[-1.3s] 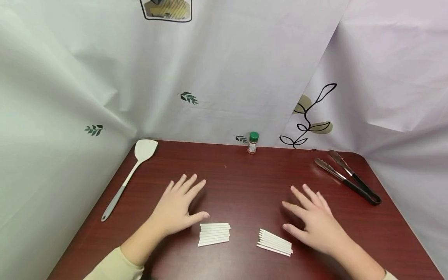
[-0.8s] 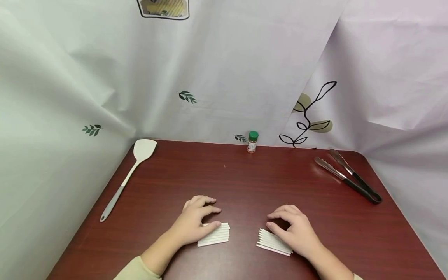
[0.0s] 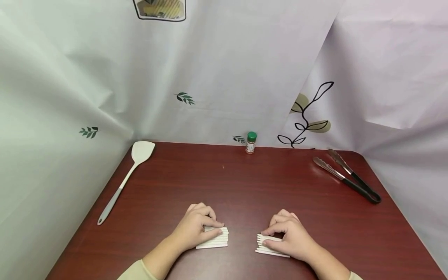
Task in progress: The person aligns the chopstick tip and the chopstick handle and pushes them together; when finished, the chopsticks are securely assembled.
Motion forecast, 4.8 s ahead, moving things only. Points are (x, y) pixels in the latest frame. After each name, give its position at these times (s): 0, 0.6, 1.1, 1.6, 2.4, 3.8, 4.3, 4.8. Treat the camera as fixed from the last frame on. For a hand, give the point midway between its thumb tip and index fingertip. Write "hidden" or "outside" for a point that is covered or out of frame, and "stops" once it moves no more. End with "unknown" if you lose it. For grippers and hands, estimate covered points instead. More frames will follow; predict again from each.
white chopstick handle: hidden hidden (217, 242) (224, 226) (233, 232) (233, 237) (234, 236) (229, 227)
white chopstick tip: hidden hidden (271, 249) (269, 234) (259, 243) (261, 241) (262, 240) (263, 217)
bunch of white chopstick handles: (213, 238) (214, 252) (213, 256) (217, 257) stops
bunch of white chopstick tips: (272, 246) (274, 261) (276, 267) (266, 267) stops
left hand: (220, 232) (220, 248) (222, 248) (232, 232) (238, 239) (241, 242) (243, 239) (236, 230)
right hand: (259, 244) (263, 261) (259, 258) (254, 237) (243, 245) (244, 244) (246, 241) (263, 217)

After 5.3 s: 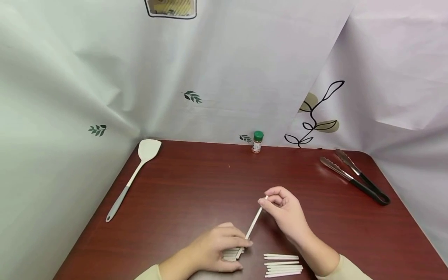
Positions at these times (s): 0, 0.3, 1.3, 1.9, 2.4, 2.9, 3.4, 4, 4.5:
white chopstick handle: (244, 245) (228, 226) (201, 207) (196, 204) (194, 203) (194, 203) (195, 199) (196, 203) (196, 203)
white chopstick tip: (259, 212) (237, 195) (205, 181) (200, 179) stops
left hand: (245, 259) (228, 237) (200, 213) (194, 210) (192, 210) (191, 210) (194, 202) (224, 231) (229, 239)
right hand: (259, 201) (237, 187) (200, 180) (196, 177) (196, 177) (199, 174) (220, 183) (262, 215) (267, 231)

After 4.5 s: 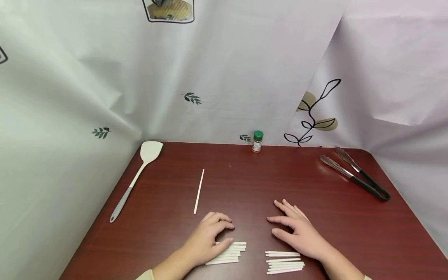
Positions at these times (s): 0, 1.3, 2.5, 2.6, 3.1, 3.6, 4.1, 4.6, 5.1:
white chopstick handle: (232, 243) (231, 245) (231, 240) (231, 238) (228, 231) (238, 239) (242, 242) stops
white chopstick tip: (282, 253) (282, 255) (281, 239) (281, 235) (278, 232) (269, 250) stops
left hand: (230, 237) (232, 252) (232, 245) (232, 242) (231, 235) (240, 243) (240, 248) (241, 251) (241, 252)
right hand: (268, 229) (271, 263) (269, 243) (269, 238) (264, 232) (253, 250) stops

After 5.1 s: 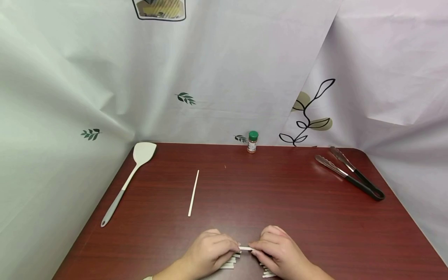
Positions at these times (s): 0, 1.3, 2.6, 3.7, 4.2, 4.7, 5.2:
white chopstick handle: (237, 248) (237, 250) (240, 251) (242, 257) (226, 225) (219, 223) (210, 212)
white chopstick tip: (265, 253) (266, 255) (268, 231) (247, 215) (234, 194) (224, 194) (216, 189)
left hand: (236, 256) (237, 260) (240, 259) (241, 268) (225, 236) (219, 236) (209, 224)
right hand: (248, 254) (248, 258) (269, 231) (243, 211) (230, 190) (218, 192) (211, 187)

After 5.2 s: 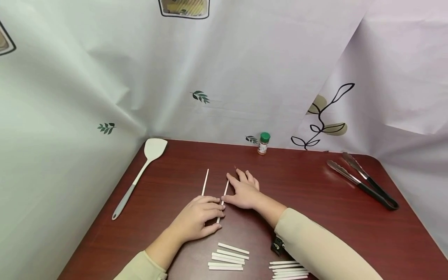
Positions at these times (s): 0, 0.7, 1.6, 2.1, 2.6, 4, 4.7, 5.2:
white chopstick handle: (221, 212) (216, 209) (212, 204) stops
white chopstick tip: (226, 189) (217, 185) (214, 181) stops
left hand: (219, 224) (214, 218) (209, 215) (210, 214) (216, 219) (237, 255) (236, 260) (238, 256)
right hand: (221, 186) (212, 185) (209, 181) (211, 182) (229, 194) (269, 263) (271, 271) (272, 270)

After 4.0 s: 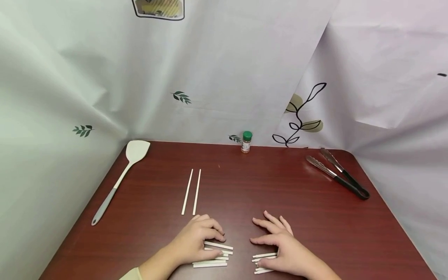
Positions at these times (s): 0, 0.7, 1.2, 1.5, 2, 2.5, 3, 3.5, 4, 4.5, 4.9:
white chopstick handle: (219, 245) (219, 249) (220, 247) (221, 240) (228, 244) (229, 245) (232, 248) (231, 250) (230, 251) (230, 253) (226, 240)
white chopstick tip: (266, 255) (268, 256) (268, 252) (266, 243) (262, 251) (259, 252) (260, 254) (259, 254) (257, 255) (256, 258) (259, 242)
left hand: (220, 252) (220, 256) (221, 253) (223, 246) (229, 248) (229, 250) (230, 255) (231, 259) (233, 259) (234, 261) (228, 245)
right hand: (251, 257) (253, 265) (254, 263) (254, 252) (246, 255) (243, 255) (242, 256) (241, 255) (240, 258) (241, 260) (247, 245)

